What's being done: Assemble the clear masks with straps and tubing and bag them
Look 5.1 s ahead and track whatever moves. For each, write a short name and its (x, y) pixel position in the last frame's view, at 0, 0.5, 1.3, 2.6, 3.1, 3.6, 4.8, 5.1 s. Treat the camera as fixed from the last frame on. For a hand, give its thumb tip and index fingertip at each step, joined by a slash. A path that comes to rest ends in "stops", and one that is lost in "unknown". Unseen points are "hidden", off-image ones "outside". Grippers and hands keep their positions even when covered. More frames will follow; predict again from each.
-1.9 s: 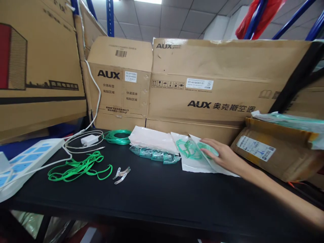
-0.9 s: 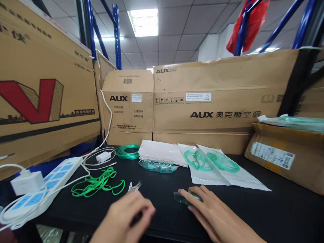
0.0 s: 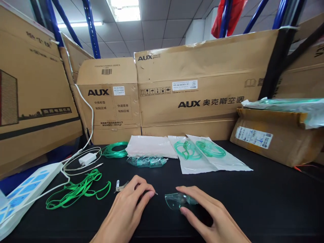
clear green oxygen mask: (178, 200) (179, 209) (181, 209) (184, 212) (183, 210) (182, 207) (173, 207) (174, 218)
metal nose clip: (153, 193) (170, 203) (168, 208) (171, 210) (170, 204) (168, 204) (177, 209) (175, 224)
left hand: (149, 189)/(156, 194) (165, 202)/(174, 203) (168, 213)/(176, 201) (167, 215)/(174, 209) (166, 209)/(174, 199) (166, 206)/(169, 198) (179, 218)/(173, 218) (187, 233)/(175, 225)
right hand: (181, 206)/(174, 188) (174, 209)/(166, 197) (177, 205)/(168, 197) (176, 205)/(167, 196) (177, 202)/(165, 195) (177, 208)/(167, 193) unknown

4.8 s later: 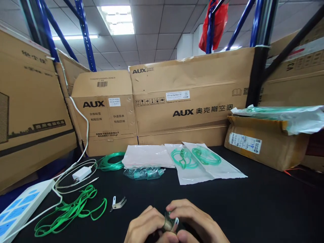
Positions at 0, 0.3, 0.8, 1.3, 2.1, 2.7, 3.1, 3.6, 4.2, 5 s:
clear green oxygen mask: (170, 223) (172, 237) (174, 238) outside (174, 239) (175, 242) outside outside outside outside
metal nose clip: (175, 225) outside outside outside (172, 229) (173, 230) (173, 232) outside outside outside
left hand: (176, 236)/(172, 236) outside outside outside (164, 228)/(168, 228) (166, 228)/(169, 233) (165, 231)/(168, 238) (168, 240)/outside (170, 240)/outside (170, 242)/outside

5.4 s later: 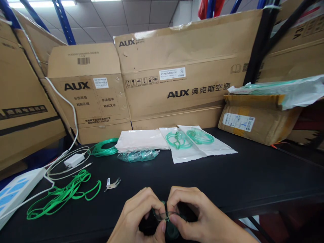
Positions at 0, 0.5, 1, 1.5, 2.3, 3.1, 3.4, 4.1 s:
clear green oxygen mask: (170, 222) (169, 222) (167, 215) (161, 188) (163, 196) (162, 196) (163, 202) (165, 211)
metal nose clip: (168, 218) (167, 219) (165, 217) (165, 197) (164, 204) (161, 192) (162, 200) (164, 213)
left hand: (161, 211)/(163, 219) (163, 214)/(164, 221) (158, 214)/(160, 222) (153, 197)/(162, 205) (159, 202)/(165, 202) (160, 196)/(161, 188) (161, 206)/(161, 200) (162, 212)/(164, 214)
right hand: (169, 218)/(177, 222) (169, 218)/(176, 223) (167, 217)/(170, 222) (167, 194)/(163, 199) (169, 197)/(169, 203) (163, 196)/(165, 193) (165, 205)/(166, 199) (168, 216)/(168, 215)

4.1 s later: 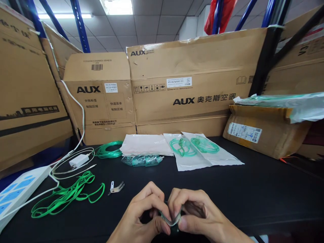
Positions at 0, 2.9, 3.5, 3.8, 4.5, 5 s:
clear green oxygen mask: (172, 220) (175, 210) (172, 206) (169, 206) (167, 209) (167, 211)
left hand: (169, 221)/(170, 224) (166, 224)/(177, 224) (164, 217)/(168, 217) (168, 223)/(167, 216) (161, 219)/(172, 220) (161, 222)/(169, 228)
right hand: (177, 226)/(175, 224) (176, 225)/(174, 208) (175, 223)/(168, 193) (175, 214)/(173, 207) (174, 221)/(172, 223) (174, 226)/(173, 230)

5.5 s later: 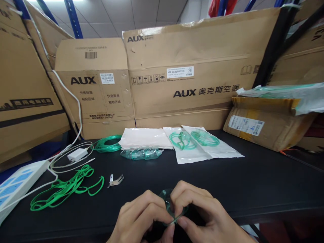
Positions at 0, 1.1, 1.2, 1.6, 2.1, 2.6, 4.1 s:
clear green oxygen mask: (168, 206) (167, 213) (167, 213) (171, 218) (171, 216) (180, 222) (179, 224)
metal nose clip: (174, 221) (173, 227) (173, 227) (176, 240) (174, 234) (183, 238) (182, 240)
left hand: (165, 215)/(171, 225) (168, 223)/(168, 230) (168, 223)/(168, 230) (167, 226)/(172, 229) (167, 222)/(168, 230) (182, 242)/(174, 217) (180, 228)/(179, 235)
right hand: (175, 216)/(178, 223) (175, 220)/(178, 242) (175, 221)/(177, 240) (179, 231)/(178, 242) (176, 232)/(176, 236) outside/(182, 233) (178, 234)/outside

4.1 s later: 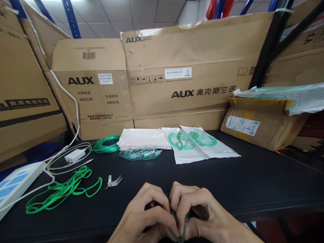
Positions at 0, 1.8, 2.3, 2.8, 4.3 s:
clear green oxygen mask: (177, 223) hidden hidden (163, 190) (190, 173)
metal nose clip: (180, 239) hidden hidden (157, 190) (181, 173)
green elastic strap: hidden hidden (74, 178) (69, 159) (157, 185)
left hand: (178, 227)/(177, 234) (141, 184)/(147, 192) (75, 178)/(75, 174) (57, 158)/(63, 154) (148, 183)/(154, 188)

